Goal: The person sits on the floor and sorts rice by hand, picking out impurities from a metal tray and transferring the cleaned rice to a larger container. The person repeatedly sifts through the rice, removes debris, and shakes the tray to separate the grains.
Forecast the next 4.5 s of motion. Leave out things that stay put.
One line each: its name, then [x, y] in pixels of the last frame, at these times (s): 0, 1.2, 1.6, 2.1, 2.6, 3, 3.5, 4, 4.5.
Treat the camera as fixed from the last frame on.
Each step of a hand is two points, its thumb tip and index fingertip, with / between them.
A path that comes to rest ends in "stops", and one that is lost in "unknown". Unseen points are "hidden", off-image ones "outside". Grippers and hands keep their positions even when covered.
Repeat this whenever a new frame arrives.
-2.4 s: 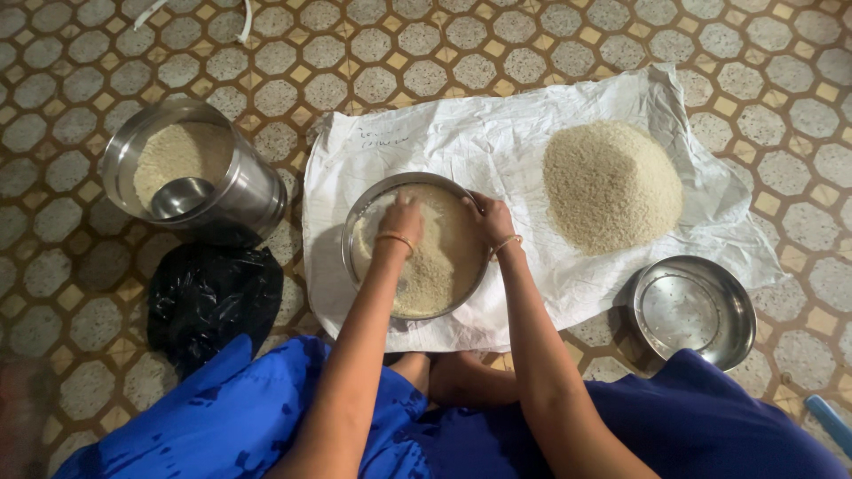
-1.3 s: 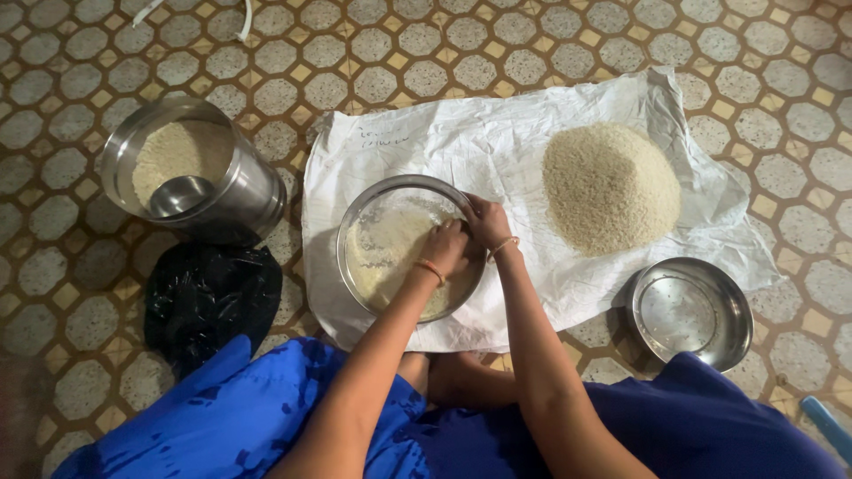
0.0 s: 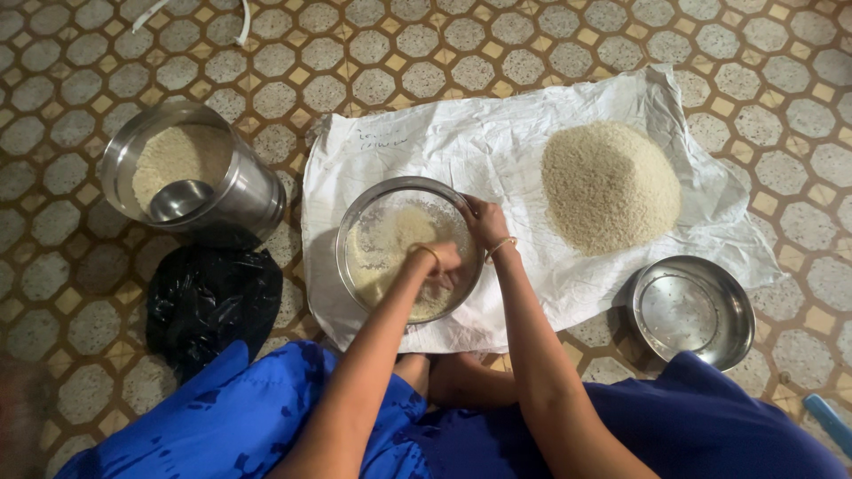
round metal sieve: [410, 250] [412, 250] [412, 248] [414, 249] [415, 247] [413, 248] [426, 217] [431, 230] [434, 234]
left hand: [456, 266]/[455, 277] [426, 232]/[419, 237] [415, 277]/[402, 289] [404, 215]/[386, 212] [429, 241]/[429, 233] [419, 192]/[414, 194] [386, 165]/[378, 173] [357, 170]/[329, 164] [327, 204]/[294, 192]
right hand: [457, 203]/[463, 197] [459, 203]/[462, 198] [459, 203]/[462, 196] [461, 203]/[464, 198] [463, 202]/[465, 196] [463, 198]/[461, 191] [487, 189]/[483, 183] [486, 195]/[486, 187] [488, 197]/[488, 191]

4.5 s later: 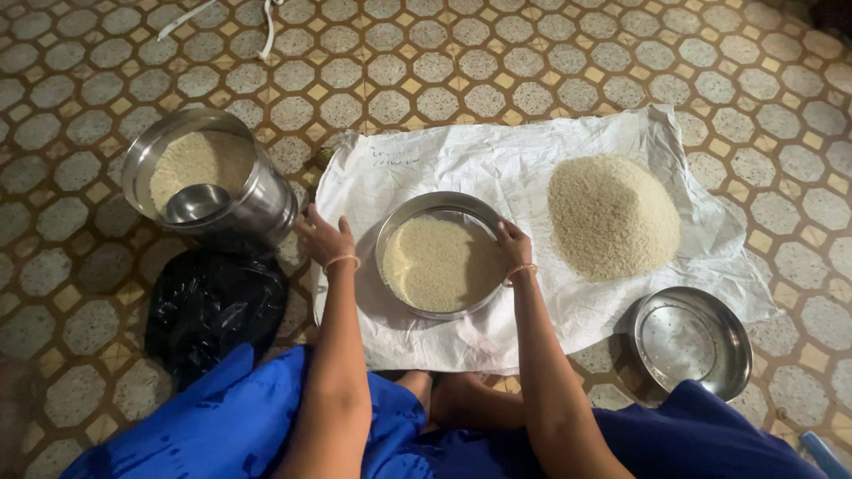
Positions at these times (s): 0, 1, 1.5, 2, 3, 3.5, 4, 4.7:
round metal sieve: [443, 255] [444, 261] [449, 247] [449, 231] [440, 250] stops
left hand: [342, 219]/[310, 205] [360, 168]/[346, 155] [338, 151]/[309, 126] [365, 172]/[342, 159] [409, 189]/[397, 196] [408, 199]/[406, 197] [408, 204]/[406, 201] [406, 204]/[402, 203]

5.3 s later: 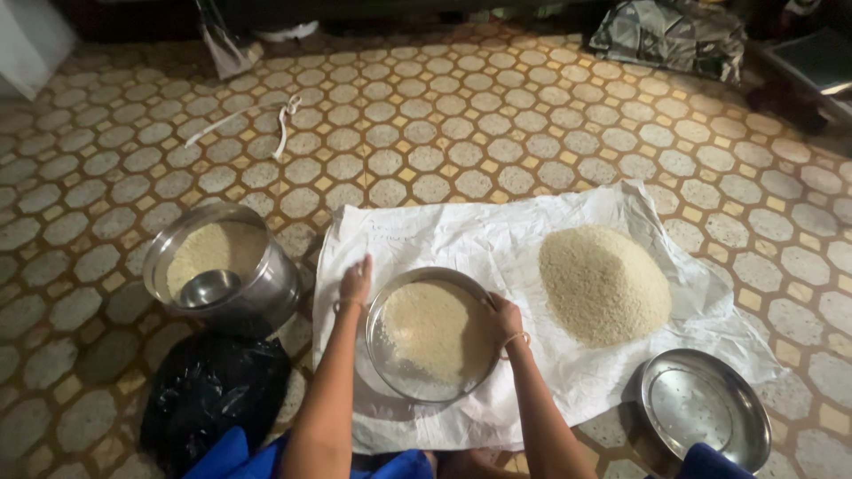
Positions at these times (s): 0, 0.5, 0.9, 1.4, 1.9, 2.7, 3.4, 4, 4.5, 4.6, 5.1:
left hand: [374, 252]/[369, 258] [337, 259]/[317, 242] [344, 269]/[352, 257] [371, 232]/[372, 222] [420, 42]/outside [413, 253]/[401, 246] [423, 271]/[419, 273] [464, 344]/[461, 319] [406, 307]/[409, 307] [401, 301]/[407, 299] [497, 363]/[503, 357]

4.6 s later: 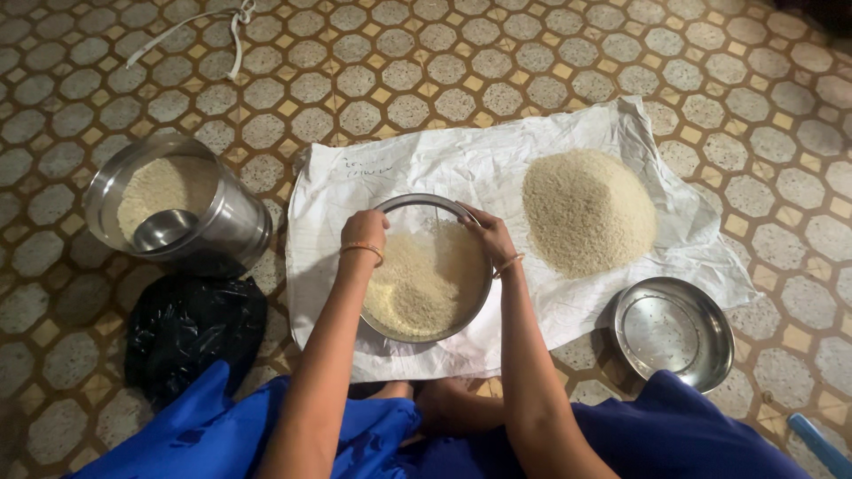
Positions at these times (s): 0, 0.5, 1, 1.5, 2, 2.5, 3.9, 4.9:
left hand: [378, 226]/[385, 224] [477, 285]/[484, 279] [396, 236]/[401, 226] [405, 258]/[404, 258] [432, 238]/[430, 236] [431, 238]/[430, 236] [492, 243]/[496, 234] [440, 279]/[443, 282]

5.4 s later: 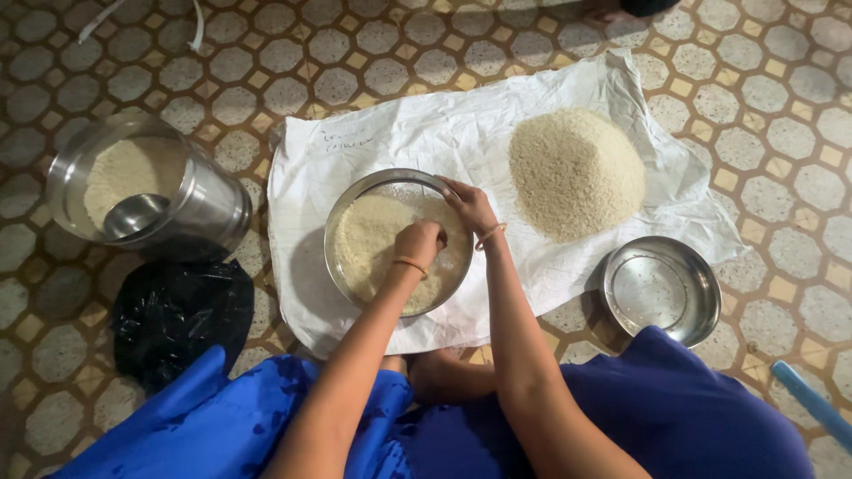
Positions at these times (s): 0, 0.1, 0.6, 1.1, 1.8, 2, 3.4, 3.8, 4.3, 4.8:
left hand: [444, 241]/[442, 240] [443, 241]/[442, 242] [427, 227]/[423, 222] [424, 218]/[428, 215] [513, 186]/[522, 175] [439, 181]/[441, 174] [339, 177]/[341, 197] [358, 182]/[357, 198] [360, 181]/[360, 180] [363, 180]/[364, 181]
right hand: [444, 192]/[441, 179] [445, 193]/[441, 178] [445, 194]/[440, 181] [445, 194]/[442, 181] [441, 191]/[438, 177] [442, 191]/[439, 178] [443, 191]/[435, 179] [454, 175]/[448, 172] [357, 279]/[353, 282] [400, 204]/[395, 202]

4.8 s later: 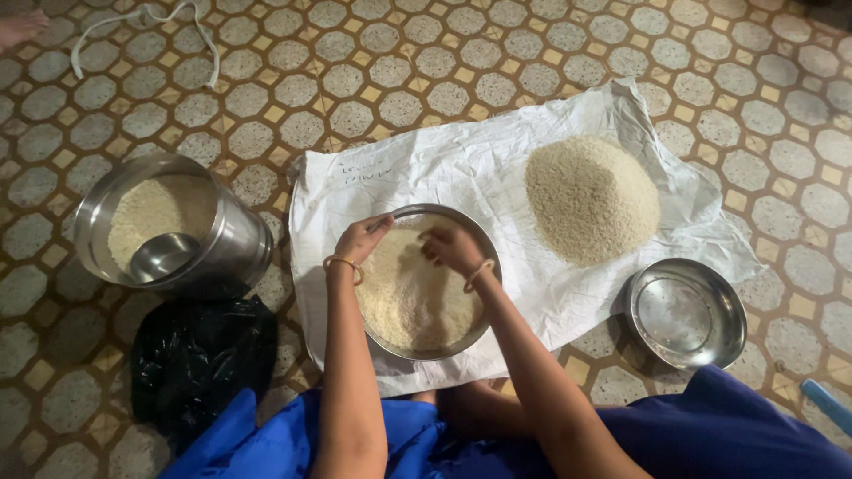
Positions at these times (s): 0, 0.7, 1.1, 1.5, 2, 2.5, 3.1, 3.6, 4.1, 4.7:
round metal sieve: [426, 281] [423, 285] [423, 286] [425, 282] [425, 283] [423, 285] [424, 280] [431, 198] [615, 146] [662, 139]
left hand: [392, 219]/[388, 219] [390, 225]/[384, 225] [392, 229]/[386, 227] [393, 227]/[386, 225] [389, 228]/[384, 223] [389, 227]/[383, 227] [388, 224]/[380, 224] [359, 201]/[360, 205] [440, 242]/[420, 230] [427, 251]/[412, 242]
right hand: [427, 240]/[420, 238] [413, 290]/[402, 287] [412, 268]/[407, 257] [421, 259]/[418, 262] [396, 260]/[395, 243] [403, 281]/[399, 275] [386, 296]/[385, 289] [485, 238]/[477, 242] [616, 200]/[630, 201] [636, 203]/[698, 196]

